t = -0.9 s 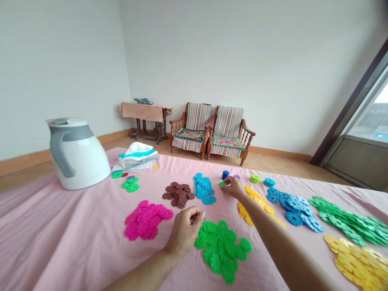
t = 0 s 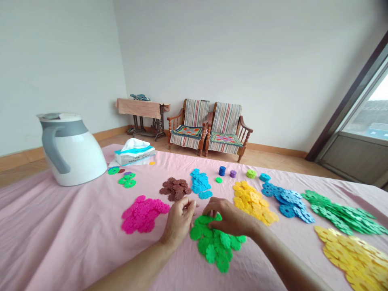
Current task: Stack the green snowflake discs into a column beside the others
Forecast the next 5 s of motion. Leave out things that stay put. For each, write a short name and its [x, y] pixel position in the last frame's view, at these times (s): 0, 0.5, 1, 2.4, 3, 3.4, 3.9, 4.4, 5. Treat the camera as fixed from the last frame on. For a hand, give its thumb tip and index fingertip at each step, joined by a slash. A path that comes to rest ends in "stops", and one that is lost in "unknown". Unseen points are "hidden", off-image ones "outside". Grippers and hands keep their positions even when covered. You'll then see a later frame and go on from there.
green snowflake disc: [209, 221] [221, 188] [219, 178] [219, 179] [219, 179] hidden hidden hidden hidden
green snowflake disc: hidden hidden hidden [204, 218] [202, 205] [221, 178] stops
right hand: [213, 225]/[205, 220] [219, 192]/[221, 189] [218, 179]/[221, 177] [210, 223]/[201, 218] [203, 214]/[199, 204] [221, 179]/[222, 177] [219, 179]/[219, 178] stops

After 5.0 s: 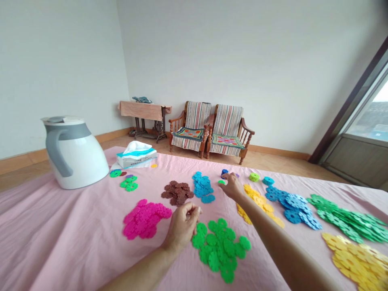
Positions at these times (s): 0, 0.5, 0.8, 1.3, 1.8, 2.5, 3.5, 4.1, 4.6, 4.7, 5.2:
green snowflake disc: hidden hidden [212, 237] [212, 231] [212, 216] [209, 217] [222, 178] stops
left hand: [201, 207]/[200, 216] [202, 207]/[201, 215] [203, 207]/[202, 215] [204, 210]/[204, 217] [209, 214]/[206, 225] [209, 210]/[204, 219] [202, 205]/[201, 216] [201, 204]/[200, 218] [201, 204]/[200, 215] [200, 203]/[199, 213] [203, 206]/[202, 214]
right hand: [221, 184]/[220, 180] [223, 249]/[212, 236] [217, 245]/[210, 235] [216, 238]/[211, 229] [216, 216]/[214, 212] [210, 226]/[205, 212] [222, 180]/[223, 177] [221, 182]/[221, 180] [221, 187]/[221, 184] [217, 205]/[213, 199] [225, 230]/[221, 224]

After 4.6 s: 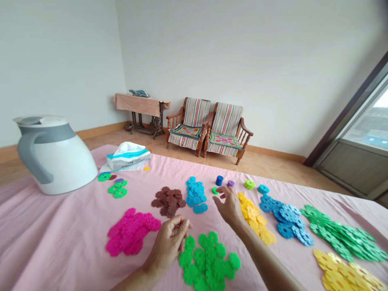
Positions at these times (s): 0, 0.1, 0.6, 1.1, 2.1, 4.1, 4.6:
green snowflake disc: hidden hidden [212, 244] [199, 234] [216, 189] stops
left hand: [191, 222]/[191, 231] [190, 221]/[190, 229] [194, 224]/[193, 231] [199, 230]/[193, 239] [194, 224]/[193, 237] [211, 179]/[211, 179] [216, 184]/[217, 181]
right hand: [215, 198]/[215, 194] [209, 220]/[205, 212] [216, 249]/[212, 241] [201, 246]/[193, 228] [214, 189]/[217, 189] [223, 201]/[225, 184] [223, 202]/[223, 186]

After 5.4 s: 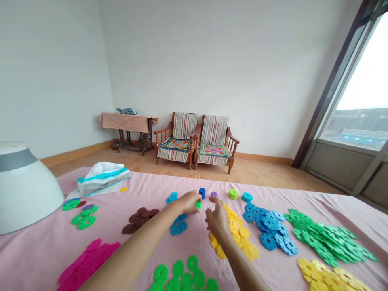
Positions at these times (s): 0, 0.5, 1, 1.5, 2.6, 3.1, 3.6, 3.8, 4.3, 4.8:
green snowflake disc: hidden hidden outside [184, 240] [199, 203] stops
green snowflake disc: hidden hidden hidden hidden hidden hidden hidden [182, 269] [180, 271] [187, 241]
left hand: [199, 211]/[202, 206] [184, 250]/[188, 245] outside [185, 255]/[185, 240] [198, 211]/[202, 204] [198, 211]/[204, 207] [200, 212]/[206, 201] [191, 240]/[196, 232] [177, 285]/[183, 276] [181, 248]/[189, 242]
right hand: [210, 210]/[209, 199] [214, 240]/[207, 229] [220, 263]/[212, 256] [218, 260]/[209, 257] [217, 264]/[209, 261] [215, 263]/[208, 262] [216, 261]/[209, 260] stops

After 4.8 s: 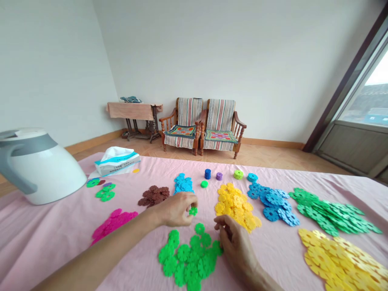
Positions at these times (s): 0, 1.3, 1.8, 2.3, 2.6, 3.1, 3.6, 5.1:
green snowflake disc: [193, 211] [205, 183] [205, 182] [204, 182] [204, 182] [204, 182] [204, 182] hidden
green snowflake disc: [199, 229] [199, 229] [199, 229] [199, 229] [199, 229] [199, 229] [198, 230] [204, 182]
left hand: [188, 216]/[195, 212] [204, 190]/[211, 184] [204, 187]/[208, 186] [205, 189]/[209, 183] [202, 186]/[209, 181] [195, 228]/[203, 221] [196, 236]/[199, 231] [203, 183]/[207, 181]

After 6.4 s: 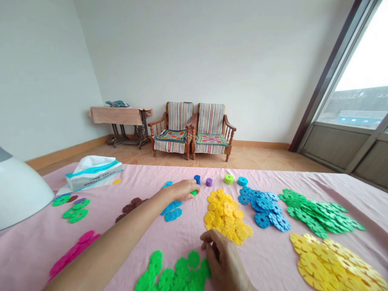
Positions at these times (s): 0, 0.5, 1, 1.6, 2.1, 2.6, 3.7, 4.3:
green snowflake disc: hidden hidden hidden hidden [170, 282] [171, 265] [193, 190] [193, 190]
left hand: [193, 198]/[198, 196] [192, 197]/[201, 190] [192, 196]/[198, 193] [173, 280]/[186, 260] outside/[180, 284] [174, 267]/[179, 262] [150, 257]/[154, 254] [151, 258]/[157, 257]
right hand: [209, 246]/[201, 245] [209, 245]/[201, 245] [209, 246]/[201, 245] [211, 244]/[203, 241] [206, 255]/[198, 252] [183, 282]/[176, 257] [192, 191]/[194, 188] [193, 192]/[194, 186]

